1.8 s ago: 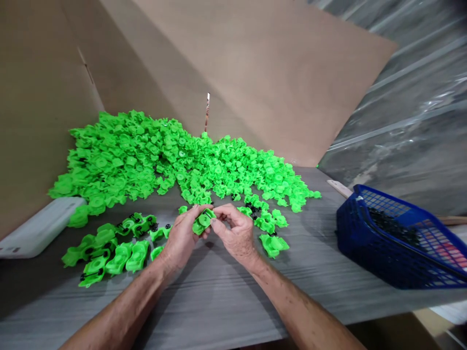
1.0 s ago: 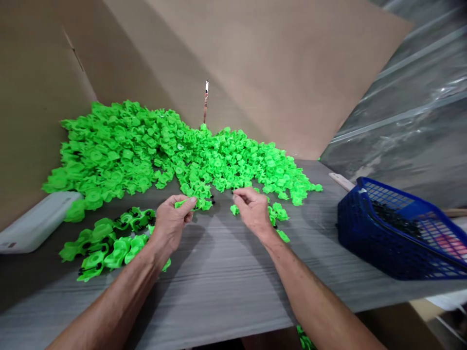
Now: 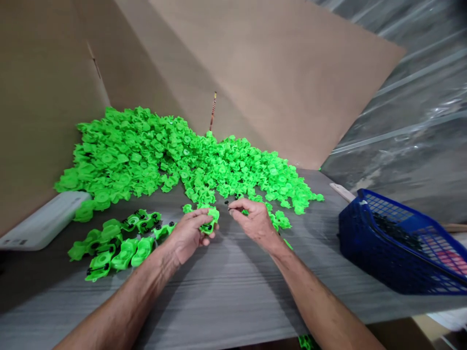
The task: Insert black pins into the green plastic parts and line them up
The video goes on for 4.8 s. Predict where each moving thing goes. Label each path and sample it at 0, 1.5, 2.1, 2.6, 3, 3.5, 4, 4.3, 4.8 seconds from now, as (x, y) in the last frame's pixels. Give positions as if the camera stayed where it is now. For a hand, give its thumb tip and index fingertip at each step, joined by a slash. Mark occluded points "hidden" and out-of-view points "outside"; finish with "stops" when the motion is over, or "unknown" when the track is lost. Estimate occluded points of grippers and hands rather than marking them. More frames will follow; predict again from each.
green plastic part: (209, 221) (214, 230) (218, 226) (218, 224) (218, 224) (216, 222) hidden hidden hidden
green plastic part: hidden hidden hidden hidden hidden (247, 213) (247, 213) (242, 213) (230, 226)
black pin with round ends: (228, 204) (220, 226) hidden hidden hidden hidden hidden hidden hidden
left hand: (216, 219)/(215, 214) (227, 215)/(221, 229) (225, 215)/(223, 226) (224, 215)/(225, 220) (222, 214)/(224, 217) (220, 212)/(222, 220) (204, 246)/(209, 247) (217, 244)/(212, 244) (215, 236)/(220, 228)
right hand: (232, 210)/(227, 210) (223, 230)/(219, 232) (226, 228)/(222, 230) (227, 225)/(223, 230) (227, 224)/(222, 227) (228, 221)/(223, 224) (262, 220)/(251, 210) (251, 223)/(236, 209) (258, 214)/(251, 210)

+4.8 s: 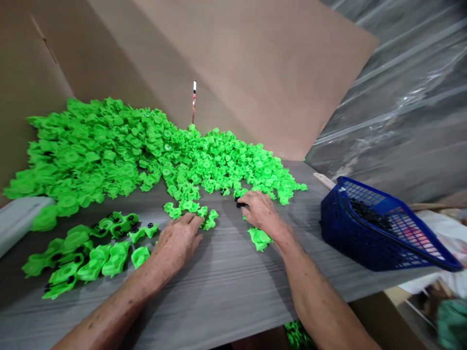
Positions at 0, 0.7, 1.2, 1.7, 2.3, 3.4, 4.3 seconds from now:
green plastic part: hidden (197, 230) (199, 218) (204, 227) (201, 229) (200, 229) (200, 224)
black pin with round ends: (240, 204) (239, 201) (234, 204) (214, 213) (208, 221) hidden hidden
left hand: (198, 234)/(203, 225) (186, 238)/(200, 220) (194, 228)/(201, 208) (207, 233)/(212, 223) (206, 226)/(210, 220) (210, 213)/(206, 231) (207, 210)/(206, 224)
right hand: (242, 208)/(236, 205) (245, 212)/(240, 215) (238, 207)/(229, 206) (221, 216)/(219, 215) (213, 224)/(209, 228) (208, 229)/(207, 234) (212, 225)/(203, 226)

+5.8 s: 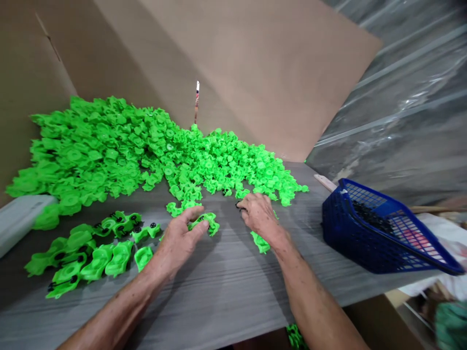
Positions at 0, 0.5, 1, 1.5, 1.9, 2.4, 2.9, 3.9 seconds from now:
green plastic part: (202, 222) (206, 220) (205, 224) (201, 232) (199, 235) (199, 235) (181, 243) (153, 234)
black pin with round ends: hidden (213, 219) (210, 228) hidden hidden hidden hidden hidden
black pin with round ends: (239, 205) (237, 206) (231, 205) (212, 217) (209, 225) hidden hidden hidden
left hand: (211, 220)/(204, 210) (215, 225)/(206, 211) (207, 210)/(206, 211) (204, 207)/(209, 221) (209, 210)/(212, 224) (212, 213)/(210, 230) (204, 214)/(202, 218) (209, 231)/(219, 226)
right hand: (244, 210)/(238, 208) (241, 210)/(237, 213) (234, 211)/(229, 215) (218, 222)/(215, 223) (212, 229)/(208, 234) (208, 231)/(208, 235) (228, 210)/(224, 209) (240, 218)/(236, 222)

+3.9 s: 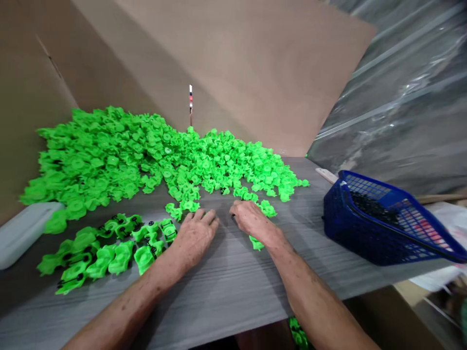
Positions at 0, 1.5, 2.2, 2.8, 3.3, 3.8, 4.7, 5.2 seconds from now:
black pin with round ends: (233, 216) (221, 209) (204, 225) (205, 225) hidden hidden hidden hidden
left hand: (206, 229)/(216, 224) (201, 218)/(203, 216) (208, 227)/(210, 226) (206, 226)/(207, 221) (206, 214)/(203, 223) (202, 212)/(203, 217) stops
right hand: (237, 215)/(234, 220) (221, 214)/(222, 214) (206, 228)/(202, 231) (207, 227)/(204, 230) (205, 229)/(200, 232) (203, 227)/(201, 228) (202, 226)/(201, 226) (204, 223)/(201, 230)

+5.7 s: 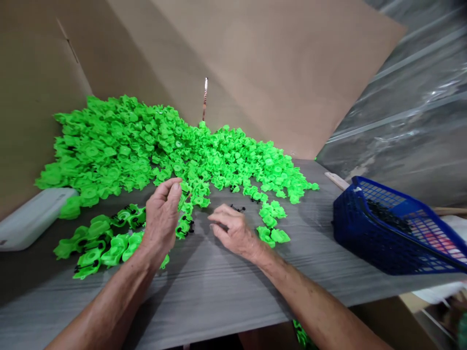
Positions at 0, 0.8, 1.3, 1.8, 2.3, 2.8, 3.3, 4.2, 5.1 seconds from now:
green plastic part: (182, 224) (180, 201) (206, 215) (207, 216) (215, 215) (212, 219) (213, 219) (212, 222) (181, 265)
black pin with round ends: (192, 227) (195, 231) (228, 206) (226, 207) (223, 213) (219, 216) hidden hidden hidden
black pin with round ends: (238, 208) (238, 208) hidden hidden hidden hidden hidden (234, 205) (227, 212)
left hand: (184, 183)/(184, 183) (193, 190)/(188, 189) (215, 203)/(210, 204) (214, 205)/(207, 204) (219, 213)/(209, 213) (217, 217)/(218, 209) (221, 209)/(216, 211) (215, 226)/(223, 221) (181, 207)/(191, 205)
right hand: (213, 224)/(206, 221) (200, 229)/(199, 235) (229, 210)/(230, 210) (228, 214)/(228, 212) (228, 219)/(221, 222) (224, 221)/(216, 224) (221, 225)/(213, 227) (236, 206)/(233, 204) (232, 221)/(226, 224)

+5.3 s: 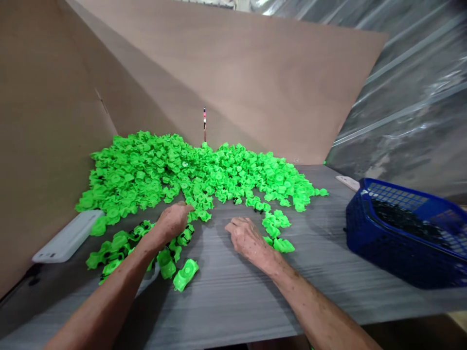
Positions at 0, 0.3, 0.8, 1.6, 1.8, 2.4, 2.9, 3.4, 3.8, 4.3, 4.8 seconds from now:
green plastic part: (193, 213) (212, 215) (217, 231) (200, 218) (208, 227) (213, 230) (214, 230) (215, 230) (212, 229) (212, 229) (216, 237)
black pin with round ends: (231, 221) (233, 216) (222, 221) (215, 235) (223, 221) (219, 228) (219, 229) (218, 230) (217, 231) (216, 232) hidden
black pin with round ends: hidden hidden (208, 246) (208, 246) (208, 246) (208, 246) (208, 246) (208, 246) (208, 246) (234, 220) (224, 220)
left hand: (185, 217)/(192, 213) (209, 218)/(214, 211) (221, 228)/(222, 225) (207, 214)/(205, 213) (215, 222)/(215, 219) (218, 230)/(224, 223) (223, 220)/(222, 230) (222, 218)/(223, 226) (220, 231)/(216, 217) (221, 227)/(219, 218) (224, 221)/(224, 231)
right hand: (233, 232)/(228, 236) (236, 221)/(230, 220) (227, 225)/(224, 226) (223, 242)/(217, 247) (228, 226)/(224, 228) (224, 229)/(218, 233) (224, 232)/(217, 235) (220, 230)/(218, 237) (244, 229)/(231, 231) (239, 226)/(235, 228) (230, 228)/(229, 231)

